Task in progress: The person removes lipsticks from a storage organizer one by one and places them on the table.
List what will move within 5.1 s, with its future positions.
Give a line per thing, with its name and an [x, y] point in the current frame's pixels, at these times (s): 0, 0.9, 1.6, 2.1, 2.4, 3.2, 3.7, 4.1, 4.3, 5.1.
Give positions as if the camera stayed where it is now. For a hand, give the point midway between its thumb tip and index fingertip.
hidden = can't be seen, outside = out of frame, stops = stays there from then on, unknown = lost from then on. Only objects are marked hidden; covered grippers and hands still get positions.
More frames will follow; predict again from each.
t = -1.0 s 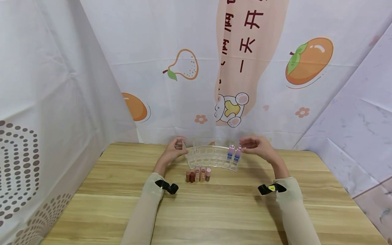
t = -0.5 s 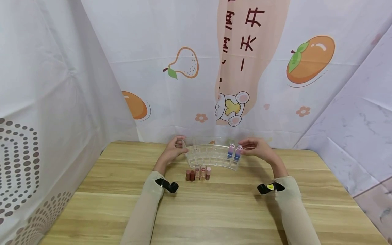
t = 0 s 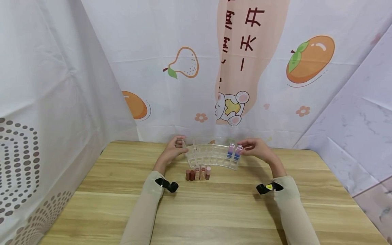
pink and blue gradient lipstick: [238, 153] [238, 153] [238, 153] [238, 152] [239, 151] [241, 148] [240, 149] [236, 150] [233, 151] [226, 155]
right hand: [239, 150] [238, 150] [238, 151] [239, 150] [240, 148] [241, 146] [241, 147] [237, 148] [234, 149] [227, 154]

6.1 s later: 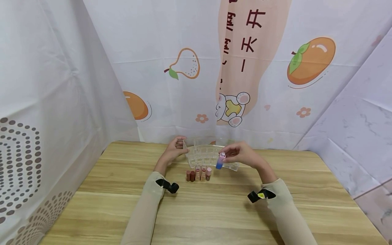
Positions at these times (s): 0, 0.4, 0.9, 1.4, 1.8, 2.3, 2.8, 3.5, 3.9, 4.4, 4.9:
pink and blue gradient lipstick: [220, 161] [219, 163] [217, 165] [215, 169] [214, 171] stops
right hand: [221, 160] [219, 162] [217, 164] [215, 167] [213, 170] [213, 172] [212, 173] [213, 174] [212, 174] [214, 168] [231, 146]

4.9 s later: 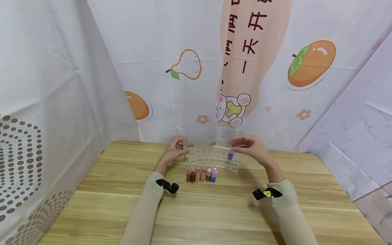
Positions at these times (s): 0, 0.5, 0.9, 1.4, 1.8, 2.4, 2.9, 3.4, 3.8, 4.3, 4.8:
pink and blue gradient lipstick: [231, 154] [231, 154] [231, 154] [233, 152] [232, 152] [232, 152] [232, 152] [232, 152] [234, 152] [237, 149] [241, 149]
right hand: [231, 147] [236, 146] [235, 149] [233, 151] [233, 151] [232, 151] [232, 151] [232, 152] [234, 152] [238, 149] [242, 148]

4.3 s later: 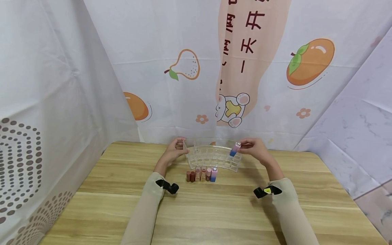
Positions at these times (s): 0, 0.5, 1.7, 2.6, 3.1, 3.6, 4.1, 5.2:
pink and blue gradient lipstick: [235, 149] [239, 149] [231, 158] [224, 165] [222, 169] [220, 171] [220, 172] [220, 174]
right hand: [237, 149] [242, 147] [233, 156] [225, 164] [222, 168] [221, 169] [221, 170] [220, 173]

